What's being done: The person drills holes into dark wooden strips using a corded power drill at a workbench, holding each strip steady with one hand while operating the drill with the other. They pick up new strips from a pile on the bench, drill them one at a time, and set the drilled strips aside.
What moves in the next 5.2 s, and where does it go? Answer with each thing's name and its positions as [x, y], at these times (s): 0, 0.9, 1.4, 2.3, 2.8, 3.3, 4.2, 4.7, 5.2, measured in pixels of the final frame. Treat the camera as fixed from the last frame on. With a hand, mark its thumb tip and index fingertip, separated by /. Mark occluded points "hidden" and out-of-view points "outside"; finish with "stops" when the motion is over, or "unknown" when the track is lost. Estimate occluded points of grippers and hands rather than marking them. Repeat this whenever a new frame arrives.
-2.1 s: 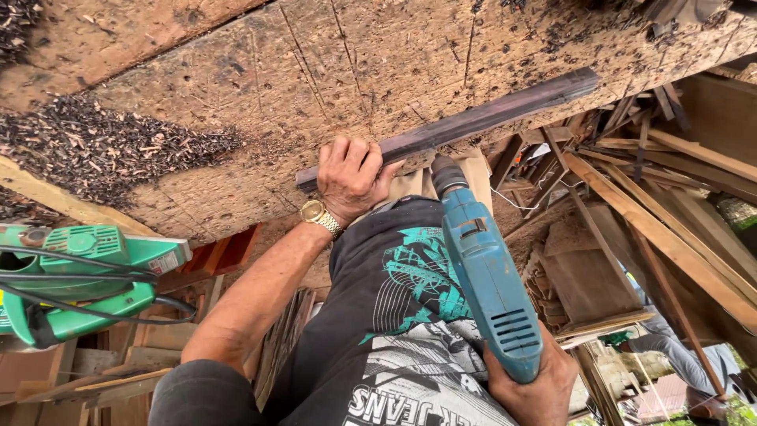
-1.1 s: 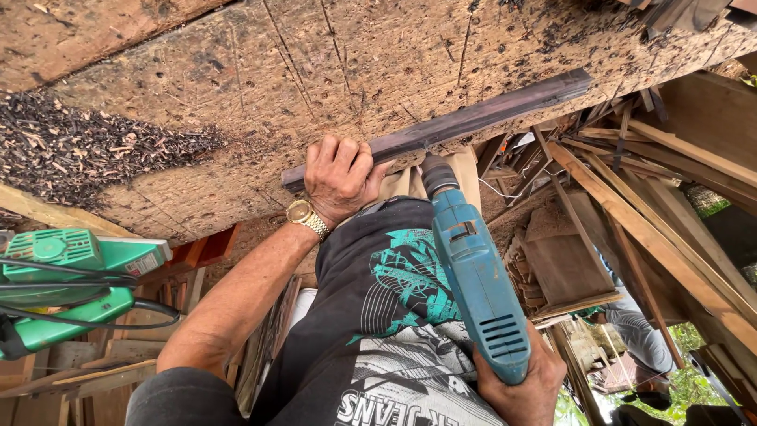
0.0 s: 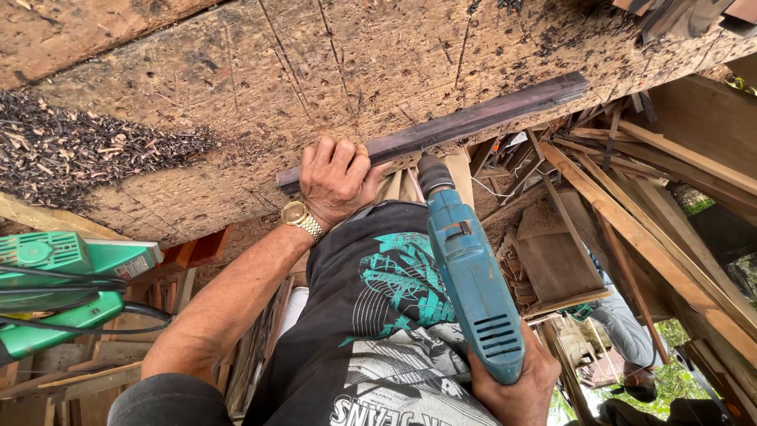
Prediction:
teal corded power drill: [471, 273] [471, 270] [467, 265] [550, 316] [540, 294] [541, 271] [520, 268] [511, 266] [500, 256]
dark wooden strip: [434, 131] [432, 131] [435, 133] [437, 134] [406, 98] [426, 76] [359, 107] [360, 135] [344, 130]
left hand: [381, 171]/[366, 155] [383, 170]/[365, 154] [383, 171]/[367, 155] [390, 163]/[369, 151] [420, 63]/[439, 116] [433, 51]/[450, 96] [345, 125]/[341, 97] [417, 139]/[416, 105] [406, 134]/[410, 112]
right hand: [473, 345]/[498, 312] [472, 342]/[496, 310] [472, 335]/[493, 315] [529, 385]/[548, 368] [505, 321]/[505, 320] [501, 306]/[498, 307] [492, 324]/[497, 314] [486, 320]/[500, 309] [479, 316]/[496, 306]

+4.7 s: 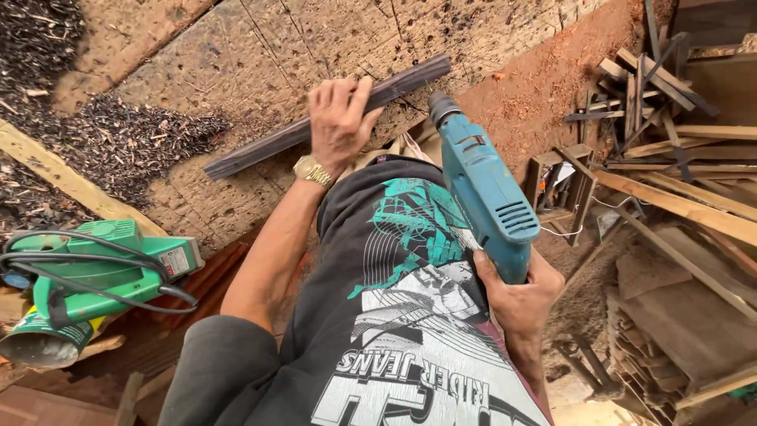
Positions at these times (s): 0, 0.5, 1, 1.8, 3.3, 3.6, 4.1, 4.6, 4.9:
teal corded power drill: [486, 189] [475, 185] [475, 182] [465, 176] [459, 167] stops
dark wooden strip: [329, 118] [318, 121] [316, 120] [311, 122] [299, 113] stops
left hand: [381, 115]/[362, 80] [372, 115]/[363, 91] [374, 111]/[361, 87] [375, 108]/[361, 86] [361, 107]/[349, 92] stops
right hand: [479, 251]/[495, 240] [472, 250]/[491, 240] [470, 246]/[487, 234] [462, 240]/[485, 225] [468, 229]/[479, 210] [469, 224]/[480, 193] [466, 224]/[475, 194] [464, 229]/[475, 198] [461, 224]/[470, 193]

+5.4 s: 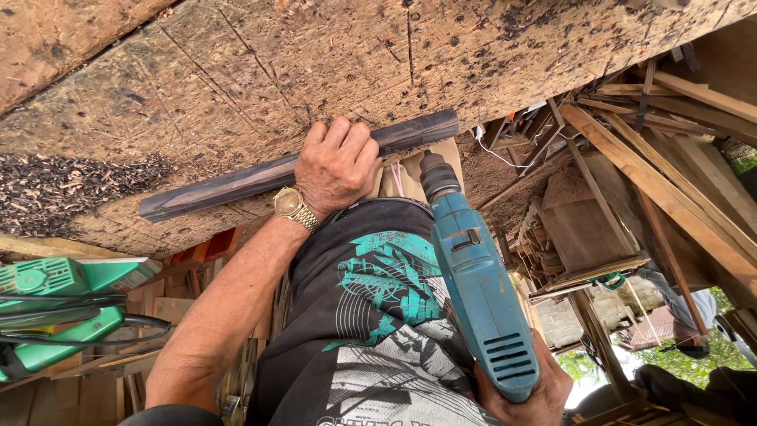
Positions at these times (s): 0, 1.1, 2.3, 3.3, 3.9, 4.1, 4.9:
teal corded power drill: [479, 282] [475, 276] [473, 274] [463, 252] [568, 297] [547, 239] [461, 225]
dark wooden strip: [299, 168] [297, 164] [295, 163] [290, 167] [292, 170] [304, 206] [271, 138]
left hand: [376, 161]/[366, 154] [371, 155]/[363, 154] [370, 155]/[362, 153] [366, 157]/[360, 154] [372, 164]/[361, 150] [364, 204]/[350, 197] [277, 168]/[258, 125]
right hand: [481, 357]/[497, 328] [482, 351]/[498, 317] [483, 346]/[500, 317] [473, 337]/[498, 322] [536, 360]/[552, 351] [520, 283]/[524, 282] [445, 241]/[447, 252]

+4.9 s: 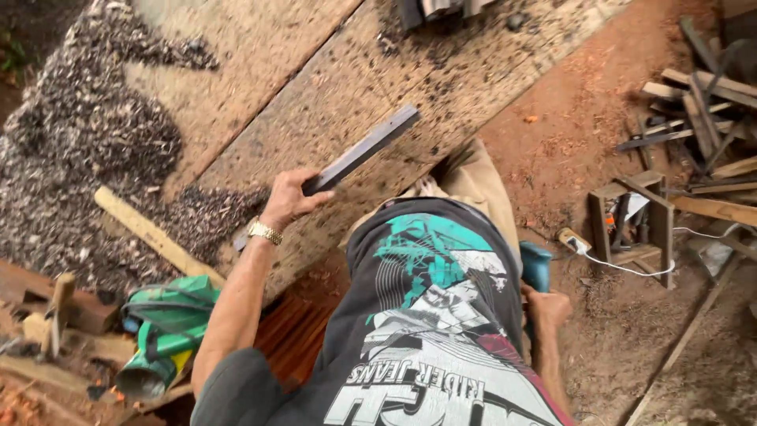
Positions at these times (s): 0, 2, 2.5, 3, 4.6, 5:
teal corded power drill: [535, 267] [536, 258] [534, 255] [530, 253] hidden [522, 170]
dark wooden strip with a pale end: hidden outside outside outside [363, 102] [355, 117]
right hand: [523, 287]/[532, 300] [525, 273]/[522, 284] [523, 269]/[521, 281] [521, 264]/[520, 275] unknown

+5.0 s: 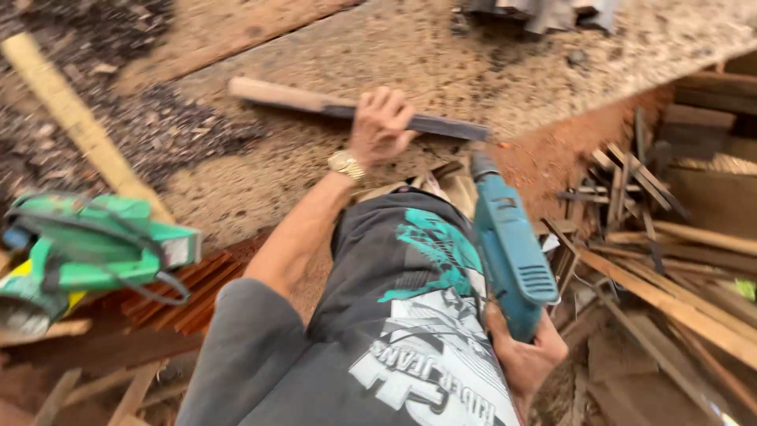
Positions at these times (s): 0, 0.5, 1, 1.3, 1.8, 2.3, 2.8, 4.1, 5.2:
teal corded power drill: [511, 243] [495, 226] [488, 220] [485, 218] [485, 215] [490, 210] [502, 206] [496, 204] [496, 198]
dark wooden strip with a pale end: [357, 110] [355, 124] [352, 125] [348, 124] [347, 126] [344, 123] [344, 123] [337, 118] [333, 118]
left hand: [416, 136]/[410, 113] [412, 133]/[402, 113] [411, 132]/[402, 112] [409, 131]/[399, 111] [405, 131]/[398, 110] [405, 132]/[394, 114] [396, 136]/[391, 109] [391, 131]/[385, 113] [387, 121]/[379, 115]
right hand: [497, 301]/[511, 294] [483, 289]/[502, 277] [477, 282]/[494, 277] [473, 279]/[490, 269] [472, 275]/[490, 267] [480, 272]/[496, 263] [490, 267]/[511, 265] [493, 262]/[505, 262] [490, 255]/[501, 258]

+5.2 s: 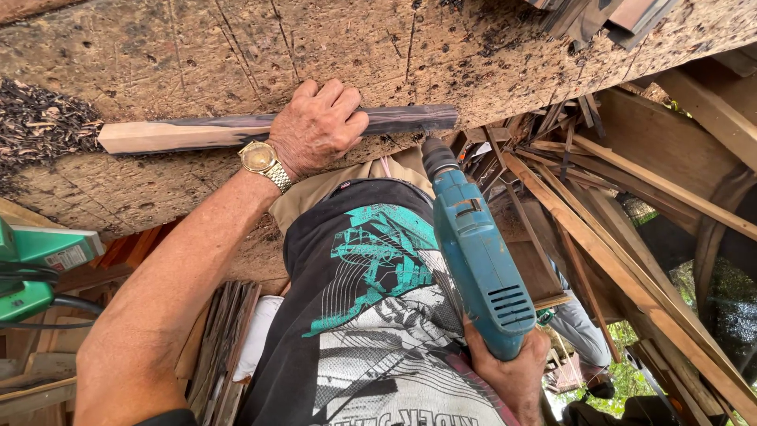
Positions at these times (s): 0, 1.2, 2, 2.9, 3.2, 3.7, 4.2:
teal corded power drill: [479, 248] [476, 245] [477, 243] [476, 238] [475, 238] [474, 237] [458, 221]
right hand: [468, 321]/[478, 322] [467, 315]/[477, 312] [466, 313]/[476, 310] [465, 310]/[475, 307] [466, 308]/[477, 306] [463, 306]/[474, 302] [460, 293]/[481, 287]

